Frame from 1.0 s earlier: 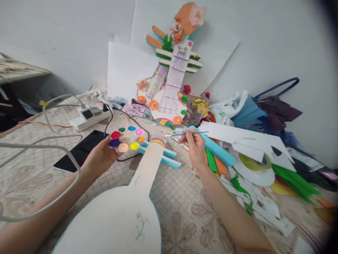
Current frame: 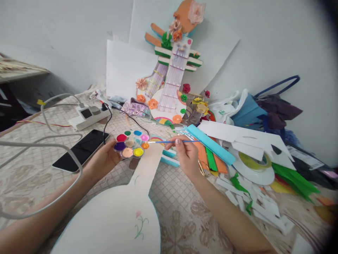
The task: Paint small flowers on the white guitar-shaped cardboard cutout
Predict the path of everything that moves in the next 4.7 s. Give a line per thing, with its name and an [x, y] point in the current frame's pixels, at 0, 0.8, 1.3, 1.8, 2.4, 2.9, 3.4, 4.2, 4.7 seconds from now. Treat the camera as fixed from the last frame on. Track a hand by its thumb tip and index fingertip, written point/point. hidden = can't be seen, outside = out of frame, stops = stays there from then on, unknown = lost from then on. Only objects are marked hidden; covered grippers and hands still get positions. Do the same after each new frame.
blue paintbrush: [173, 142] [161, 152] [172, 136] [171, 135] [170, 136] [168, 136] [178, 133] [157, 151] [184, 140]
right hand: [177, 140]/[170, 143] [162, 152]/[155, 154] [176, 133]/[172, 135] [173, 133]/[170, 135] [173, 134]/[170, 136] [173, 135]/[169, 136] [180, 132]/[176, 133] [157, 151]/[151, 153] [184, 140]/[179, 141]

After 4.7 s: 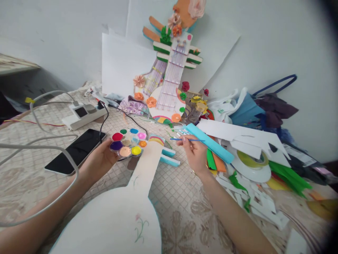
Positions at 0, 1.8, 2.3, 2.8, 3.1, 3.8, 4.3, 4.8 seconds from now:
blue paintbrush: [184, 140] [175, 151] [173, 152] [173, 153] stops
right hand: [184, 139]/[179, 140] [172, 151]/[167, 149] [172, 153]/[166, 153] stops

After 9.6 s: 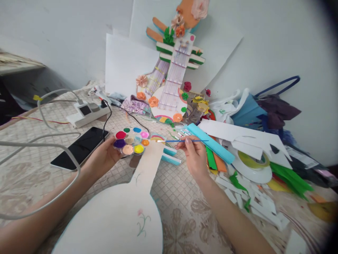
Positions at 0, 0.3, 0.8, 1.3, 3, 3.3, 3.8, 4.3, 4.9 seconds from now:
round paint palette: hidden [134, 143] [139, 147] [169, 159] [206, 195] stops
blue paintbrush: [182, 141] [168, 143] [171, 148] [210, 168] [238, 213] [238, 216] [243, 216] [238, 220] [229, 219]
white guitar-shaped cardboard cutout: [124, 209] [124, 209] [124, 209] [124, 209] [124, 209] [124, 209] [117, 223] [127, 209] [129, 207]
right hand: [186, 139]/[182, 141] [170, 143]/[166, 143] [172, 149]/[167, 149] [211, 171]/[205, 168] [236, 214]/[229, 211] [236, 215]/[229, 212] [241, 217]/[236, 215] [239, 222]/[232, 219] [230, 223]/[223, 217]

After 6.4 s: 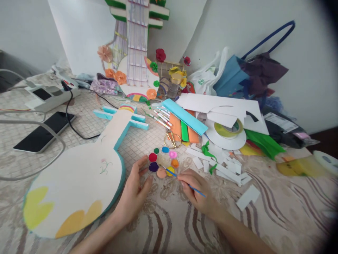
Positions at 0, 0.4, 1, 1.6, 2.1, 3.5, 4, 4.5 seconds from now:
blue paintbrush: [182, 181] [181, 178] [181, 177] [181, 179] [187, 193] [181, 183] [180, 180] [190, 176]
small green crepe paper scrap: [209, 155] [209, 155] [209, 155] [209, 155] [209, 155] [152, 138] [151, 139] [152, 141]
left hand: [150, 175]/[149, 158] [150, 176]/[149, 159] [150, 176]/[150, 159] [151, 176]/[149, 159] [199, 156]/[206, 151] [153, 140]/[151, 142] [151, 141]/[149, 144] [154, 143]/[151, 145]
right hand: [183, 182]/[176, 179] [184, 182]/[175, 178] [184, 180]/[176, 178] [183, 184]/[174, 182] [182, 186]/[175, 187] [183, 186]/[174, 184] [183, 185]/[174, 183] [193, 184]/[185, 176]

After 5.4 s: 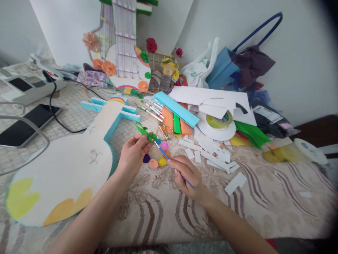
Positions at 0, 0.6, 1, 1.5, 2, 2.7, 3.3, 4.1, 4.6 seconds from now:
blue paintbrush: [174, 165] [174, 166] [174, 168] [172, 168] [172, 170] [180, 158] [182, 159] [182, 166] [184, 166]
small green crepe paper scrap: [147, 133] [148, 133] [140, 130] [140, 131] [139, 130] [149, 133] [154, 134] [155, 133] [149, 135]
left hand: [149, 135]/[145, 137] [154, 138]/[146, 137] [145, 133]/[139, 133] [146, 134]/[142, 136] [145, 133]/[141, 137] [155, 139]/[152, 141] [158, 143]/[155, 138] [159, 143]/[155, 140] [155, 140]/[149, 140]
right hand: [177, 172]/[167, 162] [177, 173]/[168, 165] [178, 173]/[168, 166] [176, 172]/[166, 169] [176, 173]/[166, 172] [184, 165]/[178, 158] [185, 163]/[180, 156] [185, 173]/[176, 164] [189, 176]/[183, 167]

